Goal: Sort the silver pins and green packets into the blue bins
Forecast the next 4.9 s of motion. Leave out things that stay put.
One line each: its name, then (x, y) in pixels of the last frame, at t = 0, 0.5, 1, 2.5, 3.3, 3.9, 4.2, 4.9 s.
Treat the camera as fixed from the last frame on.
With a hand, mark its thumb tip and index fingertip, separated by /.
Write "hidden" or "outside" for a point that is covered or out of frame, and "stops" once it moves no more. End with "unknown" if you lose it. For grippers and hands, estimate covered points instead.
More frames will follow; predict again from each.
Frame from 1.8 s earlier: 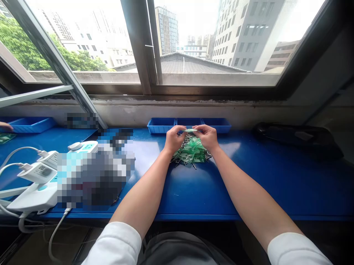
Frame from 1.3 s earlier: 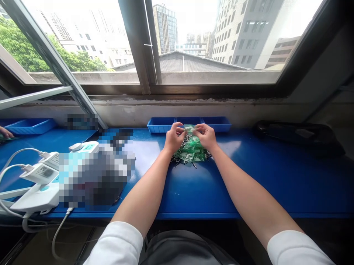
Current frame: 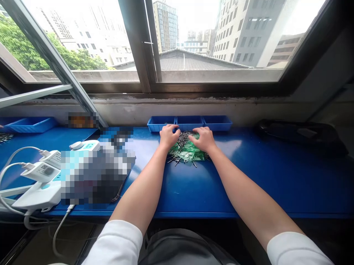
green packet: hidden (192, 138) (190, 139) (191, 125) hidden hidden hidden hidden
left hand: (179, 130)/(180, 127) (188, 140)/(191, 137) (189, 140)/(191, 137) (188, 129)/(184, 121) unknown
right hand: (190, 136)/(192, 132) (190, 140)/(192, 135) (191, 138)/(190, 137) (193, 131)/(194, 123) (194, 133)/(194, 125) (193, 136)/(194, 130) (193, 138)/(196, 132) (195, 135)/(195, 137)

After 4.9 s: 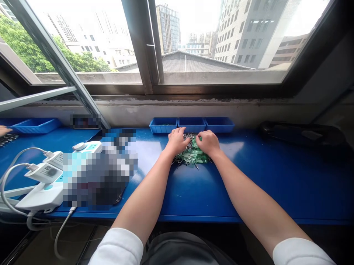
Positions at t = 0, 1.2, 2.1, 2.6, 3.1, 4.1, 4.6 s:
green packet: (196, 141) (192, 135) (189, 128) (161, 118) (168, 124) stops
left hand: (189, 138)/(186, 128) (191, 137)/(188, 128) (185, 129)/(183, 127) (176, 128)/(167, 119) (175, 133)/(168, 123) (189, 140)/(190, 136) (193, 138)/(193, 134)
right hand: (197, 137)/(197, 138) (193, 130)/(192, 130) (195, 131)/(196, 126) (194, 136)/(192, 131) (194, 138)/(194, 132) (192, 139)/(193, 138) (191, 134)/(189, 133)

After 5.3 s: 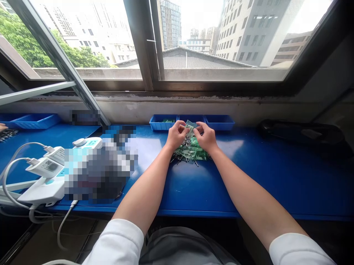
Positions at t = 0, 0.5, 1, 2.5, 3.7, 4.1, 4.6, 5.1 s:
green packet: (191, 127) (170, 115) (166, 121) stops
green packet: hidden hidden hidden hidden (193, 142) (192, 140) (193, 132) (192, 129)
left hand: (189, 129)/(187, 126) (178, 124)/(172, 116) (174, 128)/(166, 119) (187, 134)/(187, 133) (195, 151)/(192, 134) (196, 160)/(191, 132) (194, 138)/(193, 130) (191, 132)/(192, 128)
right hand: (194, 130)/(195, 124) (194, 131)/(193, 127) (193, 133)/(192, 128) (190, 139)/(193, 138) (198, 148)/(192, 139) (196, 140)/(192, 138) (196, 131)/(193, 131) (195, 131)/(194, 127)

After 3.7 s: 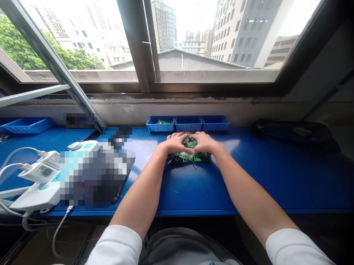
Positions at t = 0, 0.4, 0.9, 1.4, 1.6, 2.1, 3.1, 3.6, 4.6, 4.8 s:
green packet: (190, 143) (189, 141) (189, 133) (189, 130) (187, 126) (163, 122) stops
green packet: hidden hidden hidden hidden hidden hidden (184, 146) (184, 144) (189, 127) (189, 126)
left hand: (192, 151)/(189, 135) (193, 160)/(187, 133) (191, 139)/(190, 131) (187, 133)/(188, 129) (186, 130)/(182, 123) (159, 120)/(159, 119) (178, 133)/(177, 133) (180, 130)/(179, 130) (187, 132)/(186, 126) (188, 131)/(186, 126)
right hand: (195, 149)/(189, 139) (193, 140)/(188, 138) (192, 132)/(190, 132) (192, 132)/(190, 127) (192, 130)/(193, 123) (197, 130)/(196, 125) (188, 142)/(189, 140) (186, 149)/(189, 142) (188, 131)/(192, 129) (189, 130)/(192, 127)

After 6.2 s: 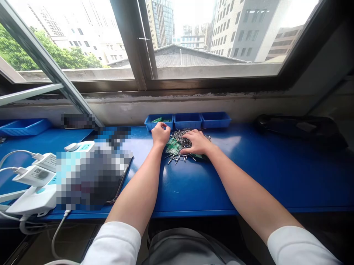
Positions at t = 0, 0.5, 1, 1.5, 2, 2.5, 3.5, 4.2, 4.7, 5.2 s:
silver pin: hidden hidden hidden hidden hidden hidden (187, 129) (187, 129) (200, 122) (213, 117)
left hand: (167, 127)/(167, 128) (171, 133)/(172, 133) (182, 137)/(181, 134) (182, 137)/(181, 134) (181, 135)/(182, 134) (181, 134)/(182, 135) (186, 132)/(189, 132) (182, 128)/(184, 131) (177, 126)/(176, 121) (175, 131)/(175, 129)
right hand: (181, 152)/(181, 138) (189, 136)/(188, 135) (193, 134)/(193, 134) (190, 134)/(190, 135) (191, 134)/(189, 136) (190, 134)/(190, 136) (188, 129)/(188, 124) (192, 124)/(189, 128) (209, 116)/(200, 123) (212, 118)/(212, 116)

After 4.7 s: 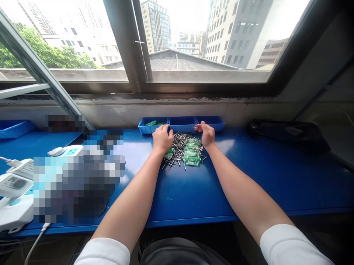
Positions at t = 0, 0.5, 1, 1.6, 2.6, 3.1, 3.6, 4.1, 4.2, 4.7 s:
silver pin: (195, 126) (208, 121) hidden hidden hidden hidden hidden hidden hidden hidden
silver pin: hidden hidden hidden hidden (183, 134) (195, 124) hidden hidden hidden hidden
left hand: (172, 130)/(171, 125) (170, 135)/(170, 133) (176, 137)/(172, 131) (179, 135)/(176, 130) (179, 136)/(183, 137) (172, 133)/(172, 132) (172, 137)/(173, 136) (177, 139)/(177, 136) stops
right hand: (203, 121)/(195, 127) (207, 122)/(206, 121) (191, 135)/(190, 134) (189, 134)/(190, 137) (185, 134)/(185, 136) (197, 128)/(196, 125) (196, 133)/(199, 122) (186, 141)/(187, 140) (186, 141)/(187, 140) (186, 138)/(187, 140)

